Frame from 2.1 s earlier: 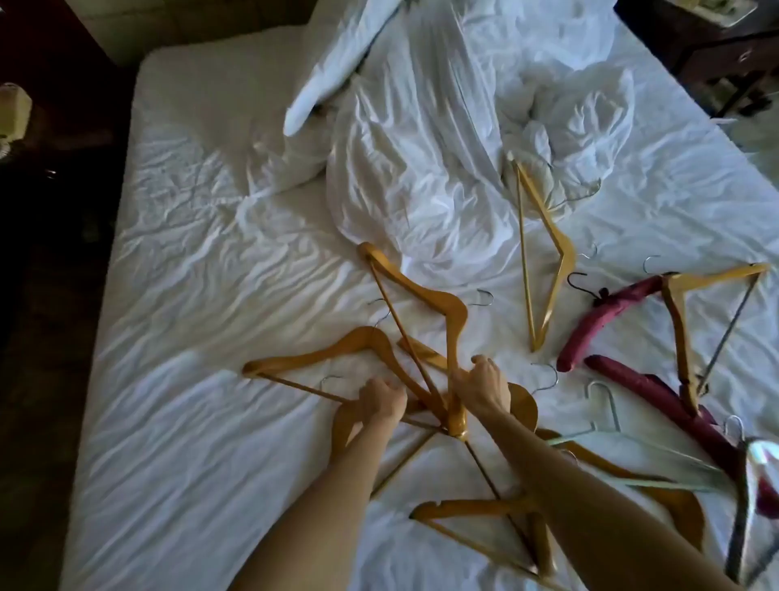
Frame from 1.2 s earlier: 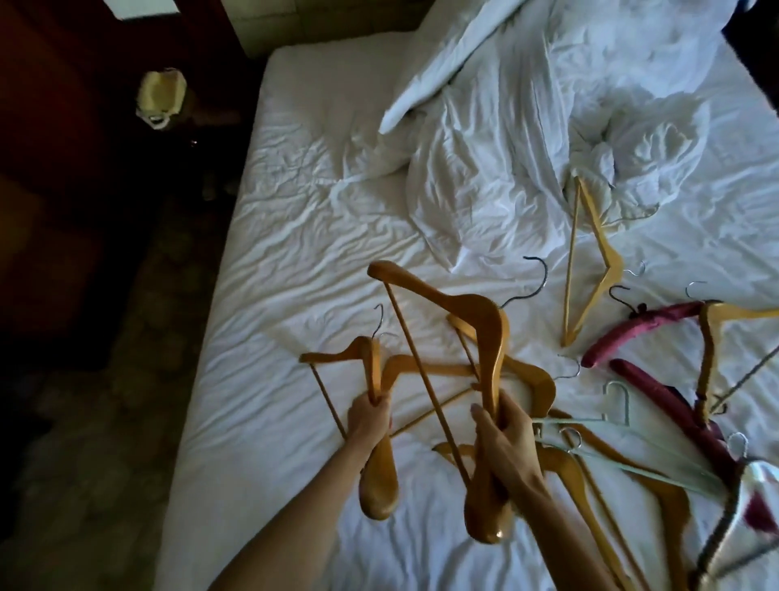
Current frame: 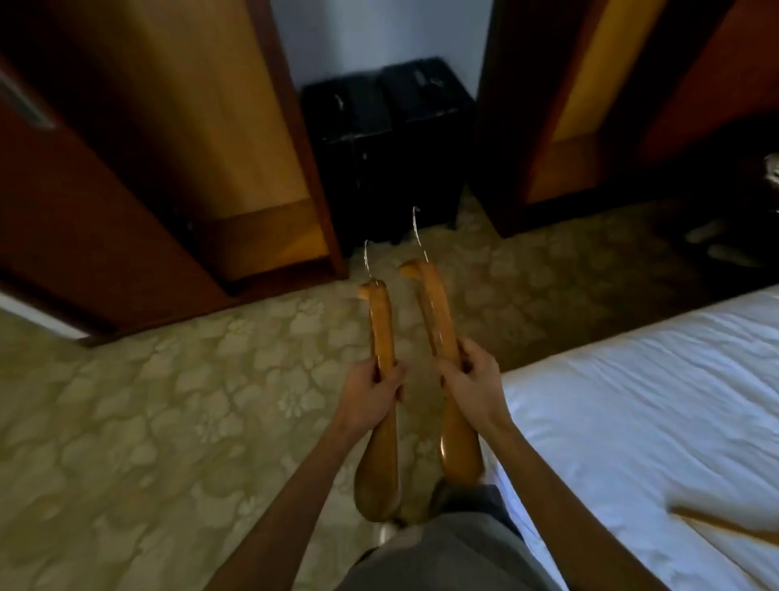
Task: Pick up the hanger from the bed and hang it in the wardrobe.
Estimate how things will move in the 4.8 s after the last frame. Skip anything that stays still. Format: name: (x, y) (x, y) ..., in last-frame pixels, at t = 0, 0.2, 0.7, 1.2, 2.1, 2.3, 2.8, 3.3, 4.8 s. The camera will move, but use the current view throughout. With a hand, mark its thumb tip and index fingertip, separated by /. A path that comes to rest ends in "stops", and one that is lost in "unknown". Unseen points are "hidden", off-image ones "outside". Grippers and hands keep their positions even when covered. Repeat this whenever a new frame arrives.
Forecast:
wide wooden hanger with worn end: (382, 359) (308, 311) (195, 144) outside outside outside outside outside hidden
wide glossy wooden hanger: (441, 341) (356, 289) (228, 115) outside outside outside outside outside hidden
left hand: (403, 364)/(404, 387) (328, 310)/(329, 332) (210, 135)/(216, 154) outside outside outside outside outside (247, 250)/(242, 250)
right hand: (436, 353)/(436, 352) (351, 306)/(349, 303) (228, 134)/(225, 127) outside outside outside outside outside (181, 289)/(175, 287)

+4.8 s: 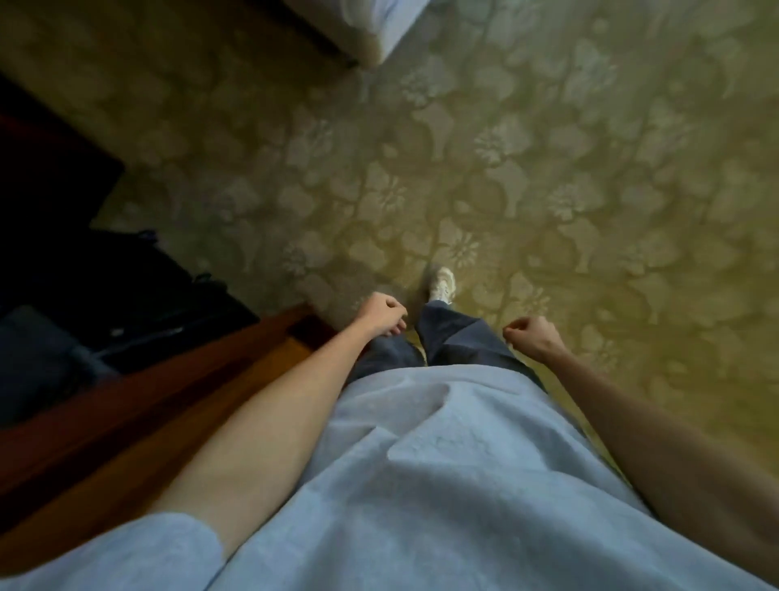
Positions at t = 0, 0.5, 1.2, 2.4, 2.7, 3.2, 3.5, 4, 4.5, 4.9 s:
left hand: (400, 313)/(405, 321) (389, 210)/(393, 217) outside outside outside outside outside outside outside outside
right hand: (510, 337)/(513, 348) (539, 162)/(532, 175) outside outside outside outside outside outside outside outside

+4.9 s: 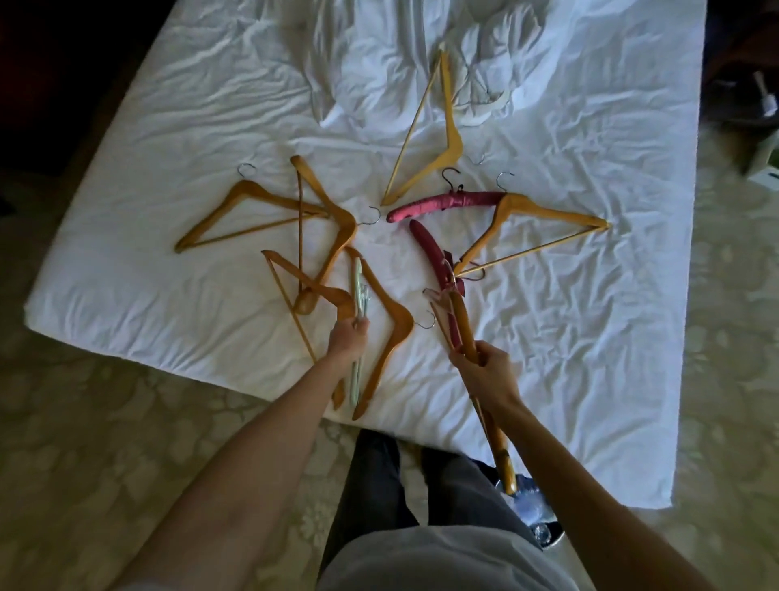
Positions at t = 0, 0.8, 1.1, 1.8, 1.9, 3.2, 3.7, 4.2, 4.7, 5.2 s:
mint green plastic hanger: (359, 323) (405, 314) (406, 319) (414, 319) (414, 320) (90, 452) outside outside outside outside
slim wooden hanger with bar: (469, 353) (439, 298) (445, 289) (449, 285) (449, 285) (449, 285) hidden hidden hidden hidden
slim notched wooden hanger: (331, 305) (331, 305) (331, 305) (337, 293) (336, 294) (112, 502) outside outside outside outside
left hand: (368, 316)/(368, 334) (419, 298)/(417, 308) (423, 319)/(415, 325) (353, 302)/(339, 311) (349, 303)/(339, 314) (80, 494)/(89, 509) outside outside outside outside
right hand: (453, 354)/(456, 361) (431, 310)/(433, 319) (447, 315)/(450, 317) (417, 316)/(437, 317) (422, 316)/(430, 321) (74, 463)/(62, 461) outside outside outside outside

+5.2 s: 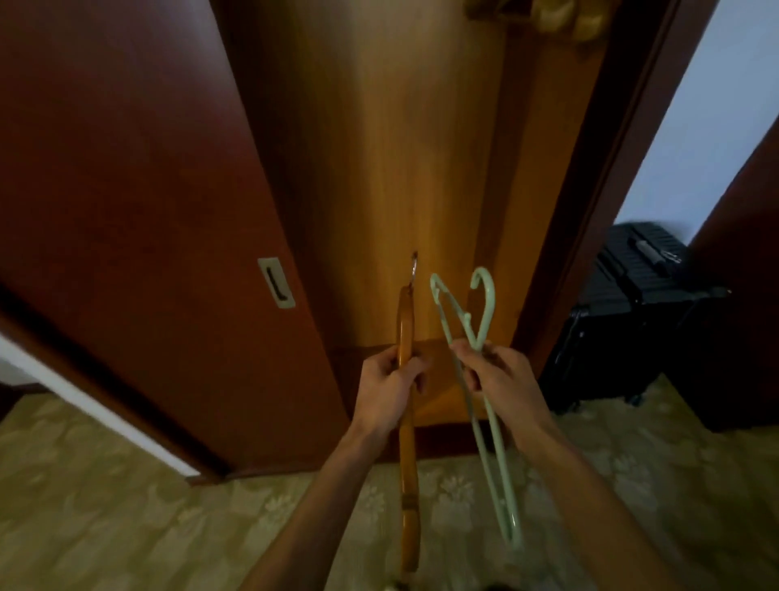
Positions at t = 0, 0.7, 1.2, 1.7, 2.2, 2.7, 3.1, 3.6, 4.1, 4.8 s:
mint green plastic hanger: (477, 378) (463, 67) outside outside outside outside outside hidden hidden hidden
slim notched wooden hanger: (405, 384) (419, 77) outside outside outside outside outside hidden hidden hidden
left hand: (426, 355)/(428, 379) (435, 39)/(443, 48) outside outside outside outside (462, 15)/(471, 33) (454, 290)/(452, 297) (430, 399)/(425, 401) (443, 580)/(433, 577)
right hand: (457, 340)/(454, 360) (451, 26)/(448, 56) outside outside outside outside (489, 50)/(481, 45) (467, 306)/(464, 308) (443, 441)/(438, 454) outside

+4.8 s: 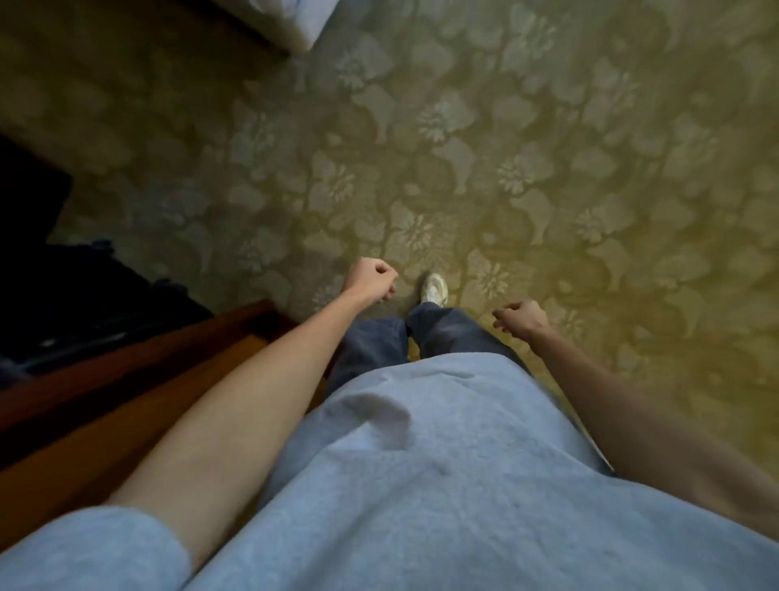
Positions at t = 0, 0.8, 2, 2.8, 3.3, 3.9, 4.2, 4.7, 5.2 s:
left hand: (391, 274)/(396, 282) (377, 83)/(386, 83) outside outside outside outside outside outside outside
right hand: (498, 314)/(494, 325) outside outside outside outside outside outside outside outside

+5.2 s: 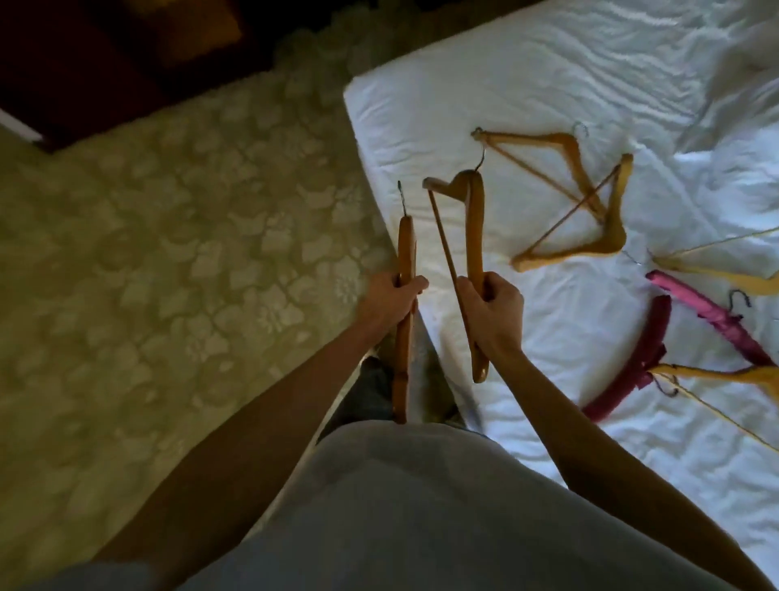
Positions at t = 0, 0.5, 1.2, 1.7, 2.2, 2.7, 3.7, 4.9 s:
slim wooden hanger with bar: (471, 238) (256, 133) outside outside outside outside outside outside
slim darker wooden hanger: (405, 292) (231, 187) outside outside outside outside outside outside
left hand: (426, 276)/(417, 295) (246, 184)/(246, 188) outside outside outside outside outside outside
right hand: (460, 278)/(469, 298) (248, 160)/(260, 178) outside outside outside outside outside outside

